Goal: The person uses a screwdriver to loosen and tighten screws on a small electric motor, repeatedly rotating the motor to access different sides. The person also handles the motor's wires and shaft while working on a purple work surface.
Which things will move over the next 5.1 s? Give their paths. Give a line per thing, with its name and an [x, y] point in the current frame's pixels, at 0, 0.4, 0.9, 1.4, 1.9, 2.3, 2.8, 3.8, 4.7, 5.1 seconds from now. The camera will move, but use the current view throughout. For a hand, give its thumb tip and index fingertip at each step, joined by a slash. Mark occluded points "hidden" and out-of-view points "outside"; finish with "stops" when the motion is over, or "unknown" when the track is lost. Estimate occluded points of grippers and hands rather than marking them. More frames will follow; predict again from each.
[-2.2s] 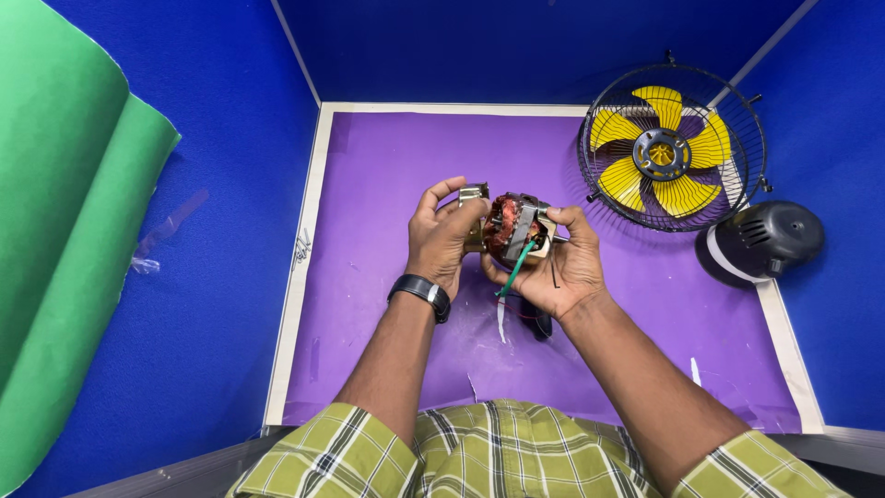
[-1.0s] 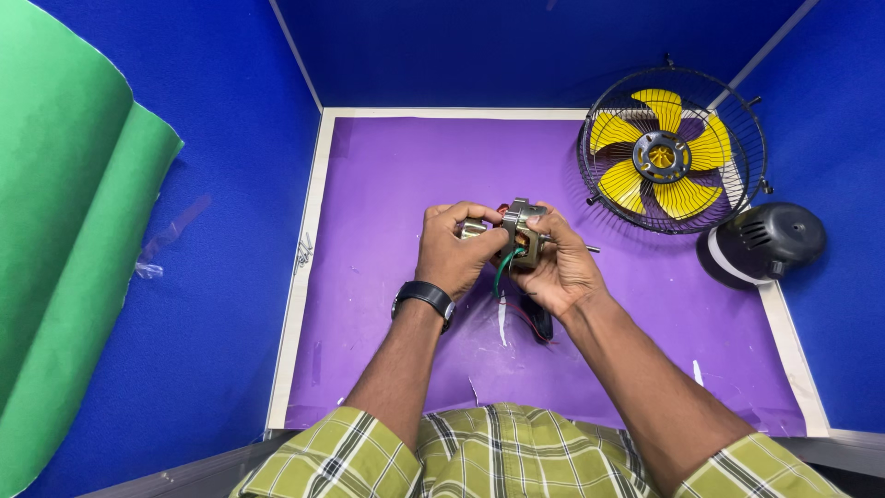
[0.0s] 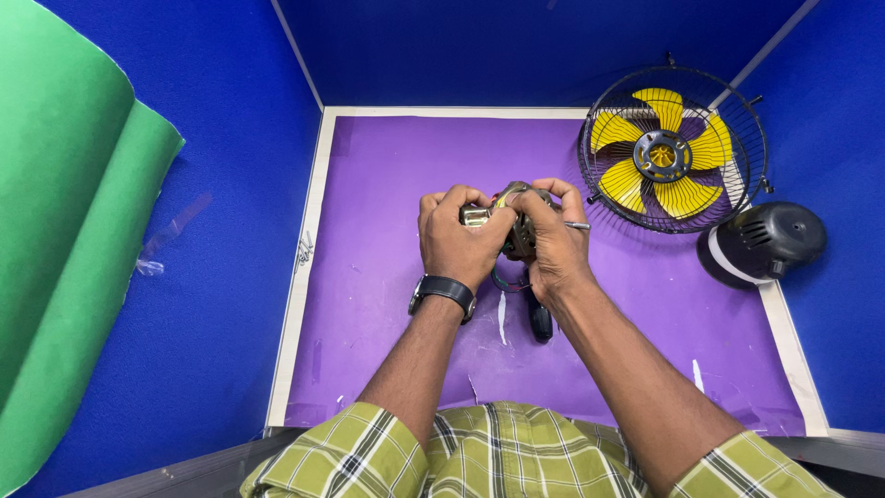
round metal motor end cap: [476, 220] [450, 242] [466, 235] [482, 210] [487, 205] [488, 207] [487, 204] [497, 200] stops
left hand: [507, 211]/[489, 206] [404, 188]/[438, 208] [444, 205]/[461, 209] [486, 224]/[480, 194] [495, 219]/[487, 188] [499, 218]/[490, 188] [500, 217]/[489, 186] [519, 212]/[505, 177] [514, 218]/[487, 182] [518, 219]/[478, 175]
right hand: [517, 198]/[539, 182] [541, 185]/[551, 183] [516, 193]/[535, 184] [532, 184]/[550, 170] [533, 178]/[556, 164] [539, 177]/[557, 165] [535, 177]/[558, 165] [541, 169]/[533, 177] [553, 169]/[508, 189] [531, 187]/[511, 191]

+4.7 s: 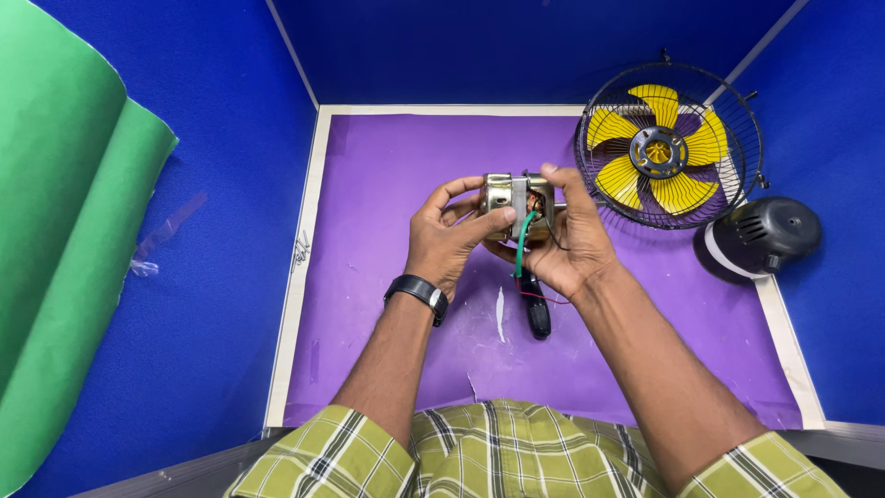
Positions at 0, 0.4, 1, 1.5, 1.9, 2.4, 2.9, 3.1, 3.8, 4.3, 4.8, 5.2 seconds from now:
small electric motor with shaft and wires: [526, 208] [520, 205] [510, 209] [504, 225] [498, 236] [478, 236] [462, 233] [462, 236] [465, 236] [473, 221] [501, 192] [498, 215]
round metal motor end cap: [498, 203] [495, 204] [494, 214] [494, 230] [487, 234] [466, 232] [454, 228] [458, 231] [462, 231] [469, 217] [505, 204] [499, 216]
left hand: [511, 216]/[484, 180] [515, 217]/[476, 173] [514, 209]/[473, 193] [514, 220]/[505, 195] [498, 211]/[497, 207] [472, 201]/[475, 208] [461, 197]/[458, 204] [461, 204]/[458, 211] [465, 201]/[449, 212] [441, 186]/[451, 190] [494, 203]/[474, 160] [485, 204]/[474, 190]
right hand: [550, 166]/[505, 186] [528, 185]/[509, 189] [526, 187]/[492, 191] [525, 192]/[476, 223] [536, 177]/[476, 242] [528, 184]/[514, 232] [480, 228]/[517, 221] [452, 252]/[474, 231] [465, 242]/[475, 226] [479, 211]/[489, 208] [526, 207]/[533, 175] [519, 208]/[523, 201]

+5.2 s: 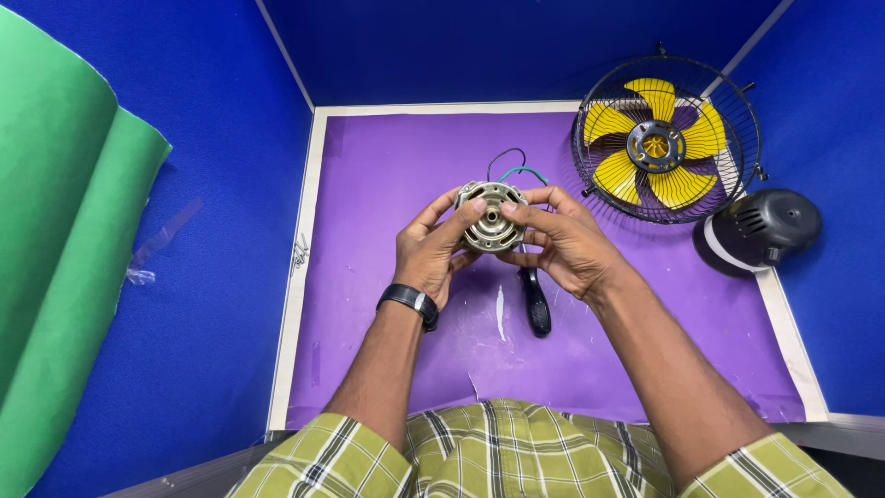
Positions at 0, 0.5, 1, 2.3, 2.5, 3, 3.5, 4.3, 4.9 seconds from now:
small electric motor with shaft and wires: [491, 216] [486, 238] [494, 243] [537, 208] [546, 201] [546, 206] [551, 211] [523, 257] [513, 243]
round metal motor end cap: [492, 217] [488, 231] [496, 237] [563, 219] [575, 208] [567, 214] [571, 220] [529, 249] [514, 234]
left hand: [477, 206]/[467, 191] [472, 213]/[463, 219] [483, 224]/[490, 232] [572, 229]/[528, 191] [590, 227]/[529, 169] [575, 226]/[530, 186] [556, 210]/[532, 191] [486, 238]/[496, 245] [476, 227]/[488, 235]
right hand: [511, 209]/[516, 201] [504, 221]/[509, 226] [512, 223]/[511, 225] [586, 167]/[534, 174] [598, 162]/[547, 166] [590, 167]/[554, 173] [593, 167]/[568, 175] [525, 201]/[510, 230] [520, 215]/[508, 233]

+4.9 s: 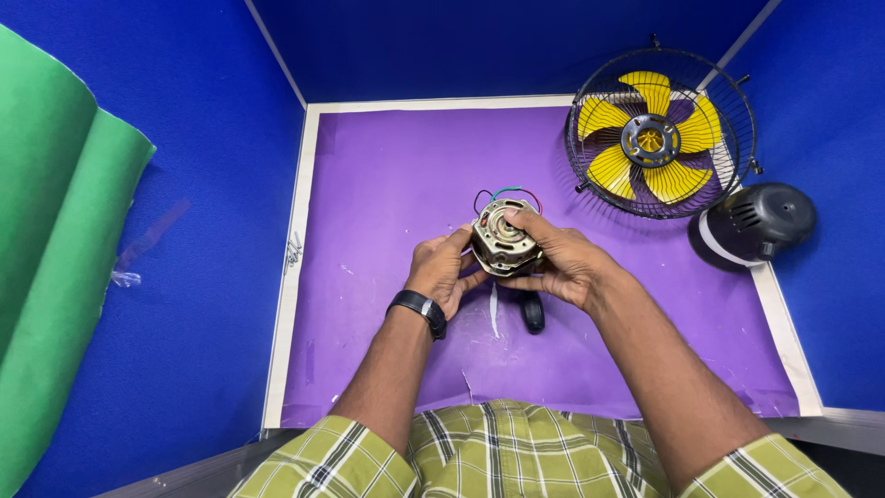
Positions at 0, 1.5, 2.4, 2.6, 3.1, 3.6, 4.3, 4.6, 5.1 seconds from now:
small electric motor with shaft and wires: [506, 241] [492, 242] [439, 247] [417, 250] [399, 253] [405, 248] [411, 272] stops
round metal motor end cap: [507, 231] [492, 234] [437, 238] [417, 243] [400, 245] [408, 241] [415, 287] stops
left hand: [469, 224]/[482, 232] [454, 229]/[457, 235] [399, 238]/[407, 240] [377, 244]/[386, 247] [355, 247]/[368, 245] [360, 243]/[369, 244] [375, 277]/[387, 264] [377, 295]/[386, 266] [363, 303]/[377, 267]
right hand: [513, 212]/[501, 231] [493, 220]/[490, 239] [437, 226]/[439, 246] [414, 232]/[418, 250] [397, 235]/[401, 250] [406, 228]/[404, 245] [414, 294]/[415, 246] [413, 306]/[415, 247] [426, 307]/[423, 244]

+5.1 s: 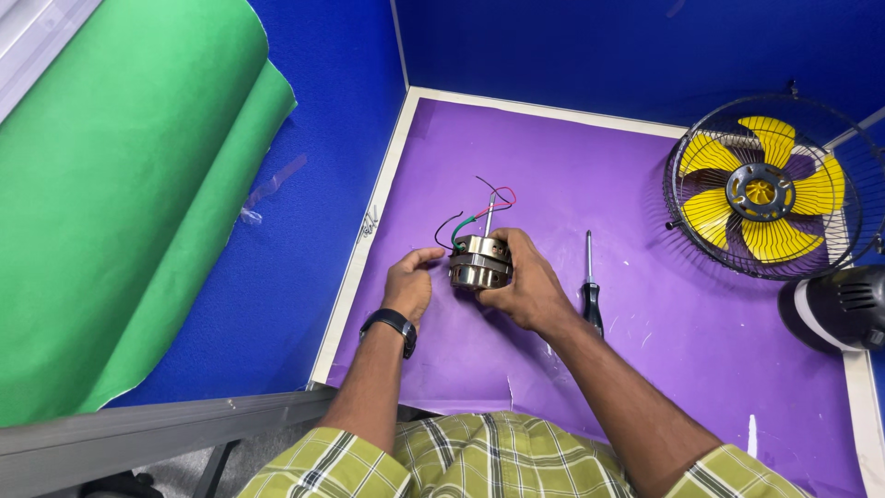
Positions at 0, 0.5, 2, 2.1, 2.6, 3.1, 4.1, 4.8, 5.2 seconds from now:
small electric motor with shaft and wires: [481, 259] [486, 254] [491, 253] [491, 254] [497, 246] [508, 239] [512, 233] [507, 220] [506, 224]
round metal motor end cap: [477, 274] [480, 269] [484, 268] [483, 268] [485, 257] [495, 250] [501, 247] [498, 237] [497, 240]
small metal screw: hidden hidden hidden hidden hidden [449, 239] [475, 228] [462, 226] [467, 220]
left hand: [422, 281]/[442, 251] [400, 266]/[367, 244] [389, 249]/[377, 243] [394, 249]/[370, 243] [419, 258]/[408, 264] [447, 235]/[449, 232] [472, 233]/[474, 227] [460, 223]/[465, 206] [465, 219]/[479, 200]
right hand: [484, 299]/[495, 240] [486, 294]/[500, 237] [487, 290]/[505, 237] [487, 290]/[505, 238] [484, 273]/[519, 237] [493, 263]/[536, 224] [499, 265]/[535, 219] [503, 256]/[524, 201] [502, 259]/[527, 199]

